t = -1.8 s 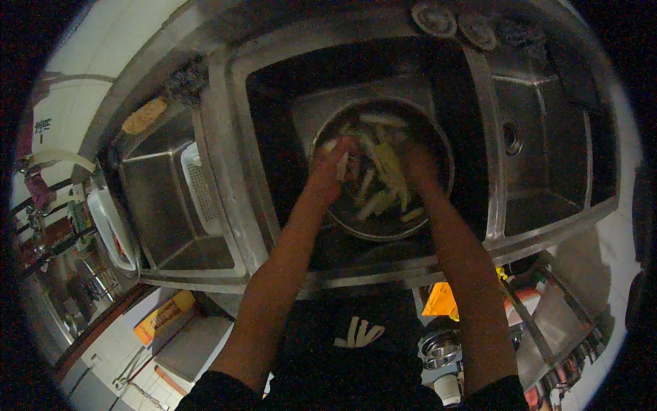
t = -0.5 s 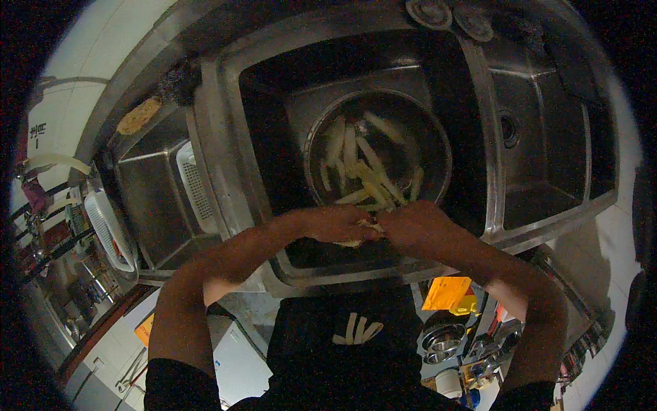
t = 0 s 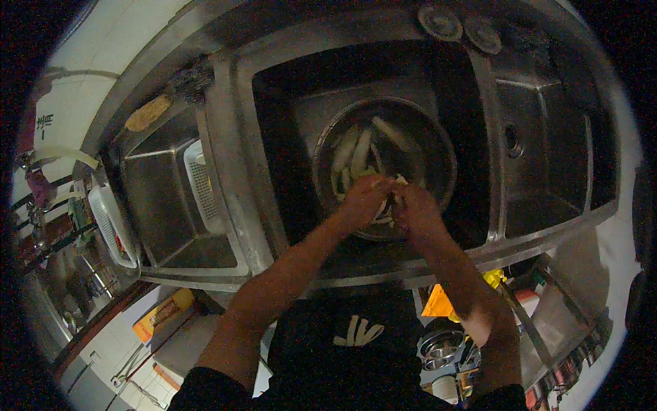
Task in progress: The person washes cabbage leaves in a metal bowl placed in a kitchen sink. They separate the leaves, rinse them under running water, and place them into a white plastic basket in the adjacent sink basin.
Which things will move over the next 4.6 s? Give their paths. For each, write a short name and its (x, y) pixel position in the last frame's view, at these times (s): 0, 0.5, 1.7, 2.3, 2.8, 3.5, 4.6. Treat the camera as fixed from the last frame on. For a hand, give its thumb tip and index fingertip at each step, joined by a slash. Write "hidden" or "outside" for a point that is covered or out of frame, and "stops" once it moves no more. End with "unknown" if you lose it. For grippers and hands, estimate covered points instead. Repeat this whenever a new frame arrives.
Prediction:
bunch of cabbage leaves: (388, 199) (350, 184) (203, 177) hidden hidden hidden hidden
bunch of cabbage leaves: hidden hidden hidden (377, 156) (366, 156) (376, 155) (326, 138)
pale cabbage leaf pieces: hidden hidden (430, 171) (404, 172) (421, 176) (406, 170) hidden
left hand: (394, 194)/(394, 187) (357, 171)/(367, 171) (245, 180)/(236, 155) (381, 161)/(376, 149) (350, 142)/(364, 142) (380, 167)/(375, 159) (345, 137)/(342, 140)
right hand: (399, 189)/(390, 192) (367, 211)/(366, 189) (417, 172)/(418, 166) (402, 176)/(406, 159) (417, 167)/(413, 165) (402, 155)/(394, 155) (389, 190)/(391, 174)

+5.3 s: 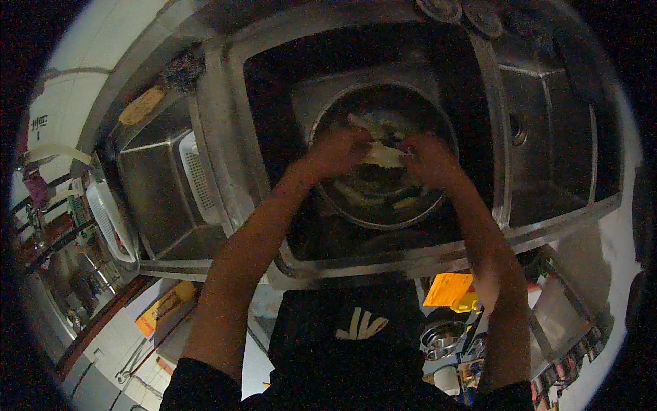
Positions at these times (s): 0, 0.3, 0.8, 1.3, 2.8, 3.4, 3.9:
bunch of cabbage leaves: (355, 147) (365, 162) (380, 189) (379, 208) (377, 196) (388, 197) (353, 160)
left hand: (363, 152)/(371, 142) (354, 152)/(360, 130) (379, 201)/(374, 189) (369, 213)/(365, 206) (380, 204)/(379, 200) (392, 189)/(391, 203) (346, 152)/(362, 150)
right hand: (401, 156)/(403, 142) (429, 142)/(425, 126) (393, 193)/(391, 181) (385, 219)/(391, 214) (396, 209)/(397, 202) (396, 205)/(389, 197) (347, 173)/(361, 153)

